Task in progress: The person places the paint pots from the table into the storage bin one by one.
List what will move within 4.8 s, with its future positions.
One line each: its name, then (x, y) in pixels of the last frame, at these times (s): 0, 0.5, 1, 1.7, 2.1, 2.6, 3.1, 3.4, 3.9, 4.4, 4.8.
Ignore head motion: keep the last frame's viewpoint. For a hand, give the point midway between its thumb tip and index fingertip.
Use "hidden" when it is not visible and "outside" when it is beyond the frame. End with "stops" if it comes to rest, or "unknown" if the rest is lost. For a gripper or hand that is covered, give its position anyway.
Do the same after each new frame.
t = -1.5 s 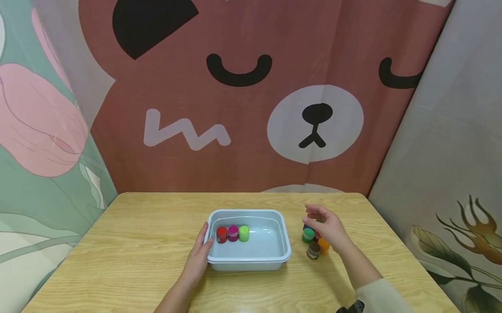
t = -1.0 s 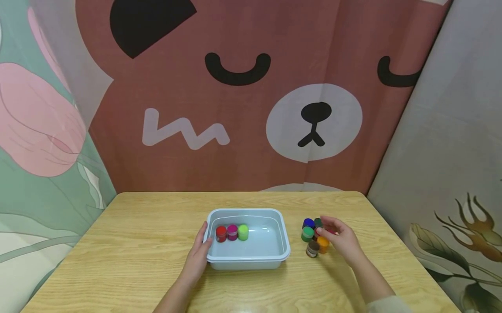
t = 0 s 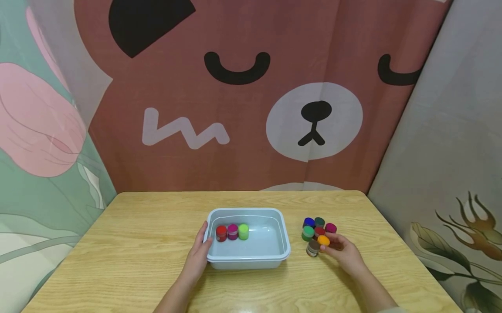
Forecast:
orange paint pot: (323, 243) (323, 243) (325, 242) (322, 230) (312, 224) (294, 218) (267, 217) (256, 220) (243, 225) (231, 232) (226, 239)
right hand: (325, 240) (325, 241) (328, 238) (325, 226) (313, 219) (294, 215) (267, 215) (255, 218) (242, 224) (230, 232) (225, 240)

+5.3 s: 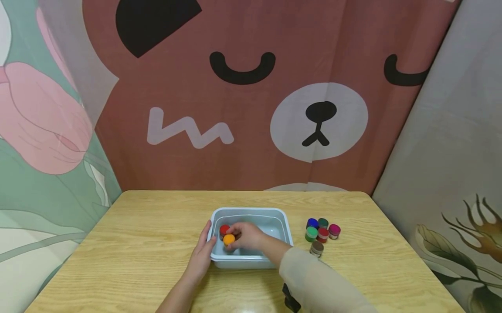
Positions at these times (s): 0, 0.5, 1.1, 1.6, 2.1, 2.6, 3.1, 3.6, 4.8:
right hand: (228, 244) (226, 245) (224, 243) (228, 238) (236, 229) (248, 219) (266, 211) (292, 210) (320, 241)

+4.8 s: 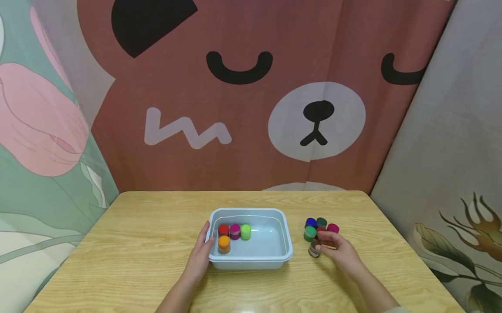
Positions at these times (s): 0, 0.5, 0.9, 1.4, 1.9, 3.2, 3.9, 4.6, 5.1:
brown paint pot: (315, 250) (315, 249) (316, 248) (316, 247) (317, 235) (279, 213) (257, 217) (240, 229) (237, 238)
right hand: (318, 240) (317, 244) (315, 246) (314, 245) (314, 233) (278, 210) (255, 215) (238, 229) (235, 239)

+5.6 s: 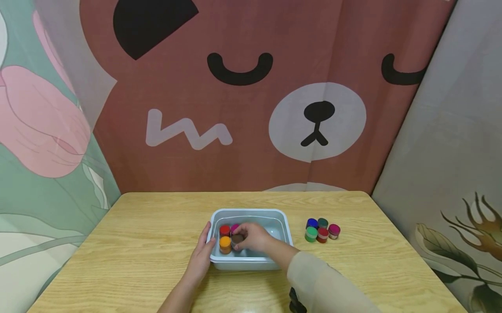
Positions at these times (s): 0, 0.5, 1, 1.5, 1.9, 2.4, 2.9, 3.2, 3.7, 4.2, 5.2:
right hand: (235, 243) (234, 246) (233, 245) (239, 240) (250, 230) (266, 221) (296, 212) (312, 210) (330, 217) (336, 224) (335, 227)

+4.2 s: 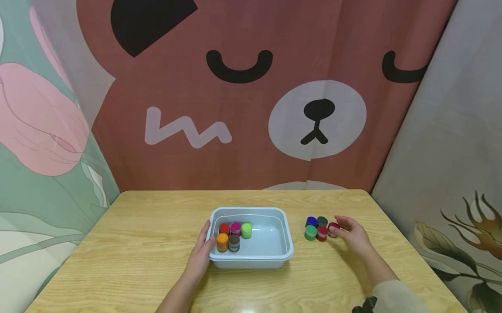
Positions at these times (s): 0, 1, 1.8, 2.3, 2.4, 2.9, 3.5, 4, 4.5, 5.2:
magenta paint pot: (333, 230) (334, 229) (329, 213) (314, 209) (311, 208) (297, 208) (279, 209) (259, 217) (250, 226) (246, 235)
right hand: (335, 222) (335, 226) (329, 208) (313, 204) (310, 204) (297, 204) (277, 207) (258, 215) (249, 226) (245, 237)

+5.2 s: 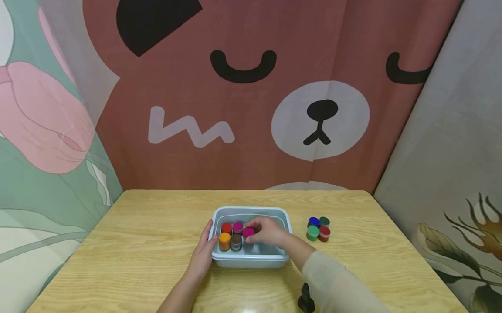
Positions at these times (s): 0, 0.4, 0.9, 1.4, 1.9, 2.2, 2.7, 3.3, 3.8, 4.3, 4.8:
right hand: (247, 236) (247, 240) (247, 241) (248, 240) (252, 229) (262, 219) (282, 211) (309, 214) (324, 225) (327, 229) (326, 231)

